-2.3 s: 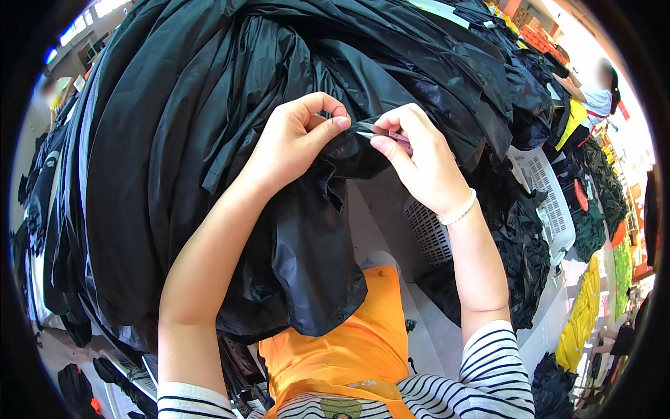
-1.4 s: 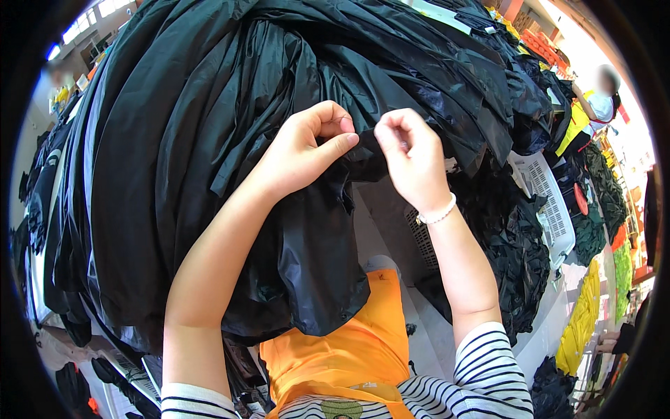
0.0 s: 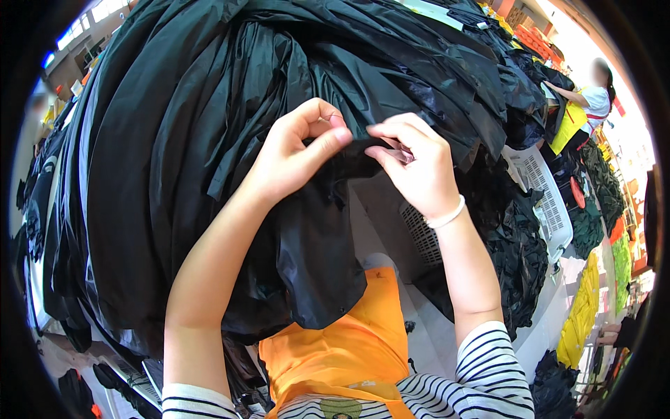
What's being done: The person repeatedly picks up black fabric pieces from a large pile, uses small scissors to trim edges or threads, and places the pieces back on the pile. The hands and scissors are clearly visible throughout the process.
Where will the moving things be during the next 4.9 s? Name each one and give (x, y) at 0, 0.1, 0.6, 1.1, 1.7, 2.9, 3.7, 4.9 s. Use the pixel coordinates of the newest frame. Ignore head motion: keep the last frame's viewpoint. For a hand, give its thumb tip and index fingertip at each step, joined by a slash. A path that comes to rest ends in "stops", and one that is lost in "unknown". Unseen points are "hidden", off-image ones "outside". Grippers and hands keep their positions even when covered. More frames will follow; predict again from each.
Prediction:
small thread scissors: (400, 155) (406, 163) (413, 158) (415, 174) (392, 163) hidden (374, 232) (408, 215)
black fabric piece: (351, 107) (358, 105) (364, 117) (363, 120) (360, 117) (265, 183) (282, 124) (282, 124)
left hand: (353, 150)/(339, 131) (351, 163)/(341, 140) (335, 170)/(335, 164) (336, 168)/(336, 170) (342, 171)/(348, 158) (261, 63)/(308, 71) (349, 222)/(321, 198) (343, 169)/(346, 163)
right hand: (376, 146)/(381, 135) (383, 155)/(386, 151) (386, 179)/(401, 145) (407, 159)/(407, 154) (386, 167)/(387, 158) (284, 245)/(267, 231) (363, 220)/(372, 222) (372, 204)/(379, 203)

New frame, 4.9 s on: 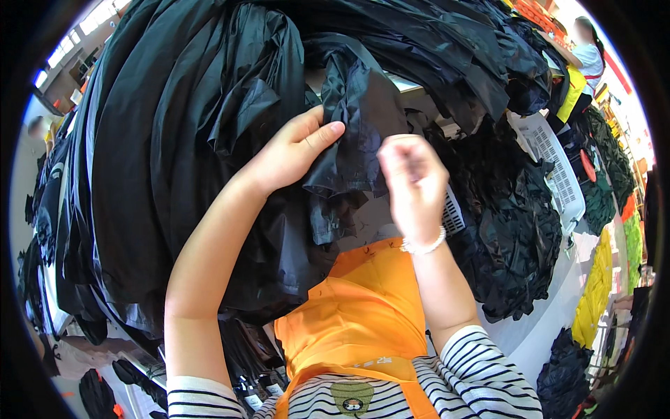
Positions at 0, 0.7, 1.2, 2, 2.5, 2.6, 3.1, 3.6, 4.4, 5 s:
small thread scissors: (415, 167) (431, 174) (421, 159) (404, 161) (390, 176) (391, 168) (385, 151) (390, 157) (429, 157) (425, 217)
black fabric piece: (358, 115) (366, 116) (364, 109) (361, 95) (366, 94) (364, 94) (365, 93) (364, 93) (368, 99) (367, 135)
left hand: (347, 125)/(350, 123) (357, 149)/(362, 104) (348, 151)/(352, 157) (347, 143)/(347, 152) (342, 127)/(360, 145) (343, 128)/(360, 145) (343, 133)/(363, 139) (343, 139)/(358, 148) (360, 157)/(353, 151) (339, 201)/(342, 199)
right hand: (378, 158)/(385, 156) (406, 159)/(403, 159) (397, 153)/(394, 148) (379, 151)/(381, 148) (382, 178)/(394, 165) (382, 170)/(394, 160) (371, 153)/(383, 146) (374, 156)/(383, 149) (396, 162)/(399, 150) (402, 201)/(415, 191)

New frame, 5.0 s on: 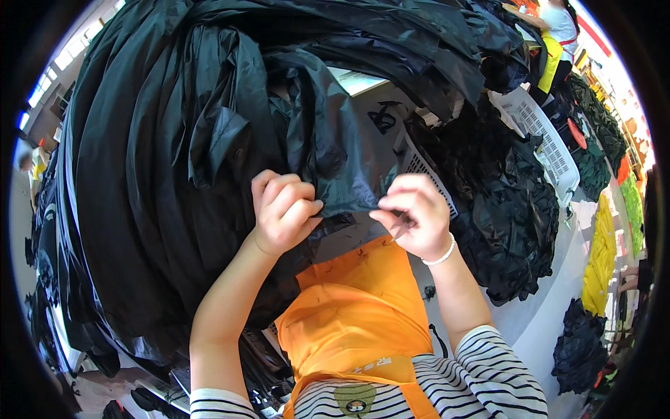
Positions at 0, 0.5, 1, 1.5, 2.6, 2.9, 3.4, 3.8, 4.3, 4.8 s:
small thread scissors: (403, 218) (278, 238) (451, 55) (399, 199) (396, 127) (403, 142) (421, 125) (422, 124) (372, 168) (398, 165)
black fabric piece: (333, 141) (244, 232) (253, 126) hidden hidden hidden hidden hidden hidden hidden
black fabric piece: hidden (410, 48) (402, 48) (306, 64) (329, 51) (321, 59) (319, 56) (322, 56) (312, 59) (324, 43)
left hand: (315, 212)/(316, 211) (343, 164)/(320, 149) (321, 157)/(313, 147) (319, 123)/(315, 91) (335, 142)/(329, 113) (307, 110)/(313, 94) (281, 96)/(289, 84) (276, 100)/(282, 86) (247, 99)/(256, 91) (212, 101)/(262, 80)
right hand: (378, 205)/(389, 193) (262, 244)/(252, 221) (425, 52)/(433, 54) (361, 187)/(363, 162) (370, 117)/(372, 110) (374, 129)/(368, 102) (391, 121)/(393, 111) (387, 116)/(398, 75) (361, 144)/(367, 149) (383, 120)/(392, 133)

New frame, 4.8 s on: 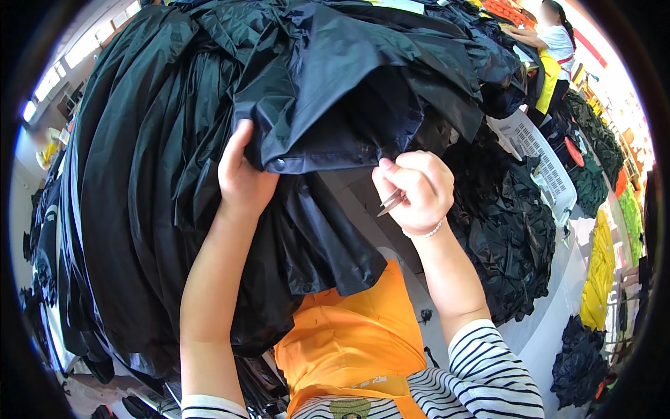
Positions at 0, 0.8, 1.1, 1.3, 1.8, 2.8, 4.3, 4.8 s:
small thread scissors: (393, 201) (360, 181) (377, 182) (383, 178) (365, 187) (406, 140) hidden (496, 124)
black fabric piece: (325, 89) (313, 104) (315, 114) (312, 114) (316, 116) (297, 131) (263, 120) (276, 113)
left hand: (217, 130)/(266, 111) (328, 177)/(323, 153) (329, 188)/(326, 166) (329, 186)/(329, 179) (320, 189)/(324, 174) (290, 189)/(296, 182) (301, 189)/(280, 176) (302, 167)/(292, 159)
right hand: (380, 157)/(388, 171) (337, 172)/(343, 169) (346, 173)/(349, 172) (366, 167)/(358, 169) (346, 189)/(355, 176) (365, 155)/(394, 114) (350, 305)/(356, 306) (484, 112)/(474, 114)

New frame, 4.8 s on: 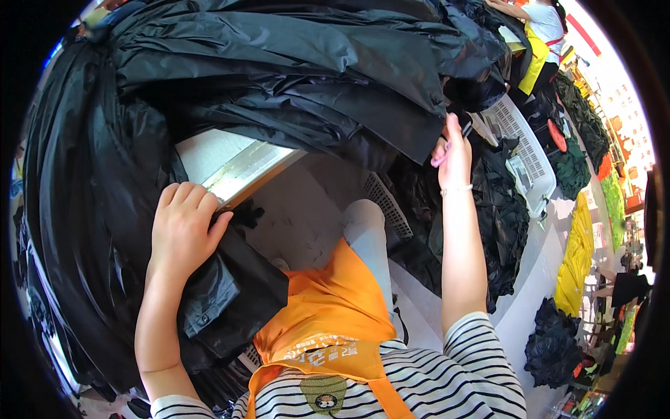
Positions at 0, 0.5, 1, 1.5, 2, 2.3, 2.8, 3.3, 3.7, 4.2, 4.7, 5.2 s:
small thread scissors: (464, 132) (435, 176) (386, 244) (412, 193) (421, 181) (413, 186) (331, 201) (329, 187) (330, 201) (332, 221) (340, 173) (319, 220)
black fabric piece: (173, 189) (170, 211) stops
black fabric piece: (372, 105) (379, 91) (301, 164) (307, 165) (303, 161) (300, 164) (294, 152) (274, 138) (268, 143) (266, 154) (268, 153) (272, 153)
left hand: (222, 216)/(209, 213) (244, 253)/(236, 216) (265, 203)/(268, 194) (266, 204)/(253, 189) (259, 224)/(256, 210) (254, 217)/(255, 211) (277, 240)/(266, 209) (260, 227)/(264, 224) (257, 237)/(267, 228) (264, 226)/(273, 233) (266, 219)/(273, 222) (284, 221)/(292, 222)
right hand: (450, 119)/(438, 116) (446, 175)/(453, 172) (363, 232)/(359, 210) (389, 188)/(399, 206) (393, 176)/(406, 199) (384, 182)/(394, 196) (301, 199)/(301, 192) (301, 184)/(291, 168) (286, 198)/(296, 205) (298, 227)/(285, 221) (312, 198)/(327, 159) (314, 230)/(320, 212)

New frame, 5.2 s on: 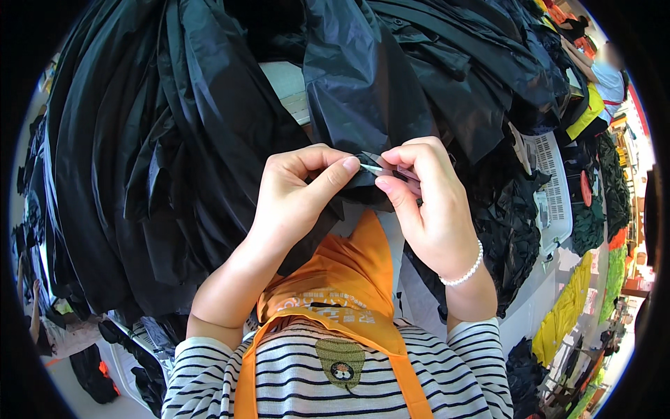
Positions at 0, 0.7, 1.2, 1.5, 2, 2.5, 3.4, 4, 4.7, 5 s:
small thread scissors: (390, 171) (436, 153) (451, 152) (439, 158) (407, 149) (407, 158) (369, 236) (350, 271) (422, 96) (439, 63)
black fabric piece: (358, 94) (357, 98) (361, 100) (358, 91) (357, 89) (353, 89) (231, 110) (219, 146) (201, 110) (187, 115)
left hand: (353, 162)/(357, 167) (349, 168)/(352, 173) (329, 168)/(333, 172) (363, 176)/(368, 139) (361, 136)/(361, 137) (368, 149)/(368, 147) (341, 192)/(339, 179) (293, 185)/(277, 183) (248, 204)/(225, 206) (201, 206)/(185, 188)
right hand: (381, 180)/(394, 163) (410, 166)/(418, 149) (420, 146)/(418, 155) (408, 150)/(407, 157) (396, 162)/(406, 139) (386, 167)/(398, 165) (276, 244)/(262, 218) (336, 293)/(319, 278) (406, 96)/(413, 72) (409, 66)/(417, 51)

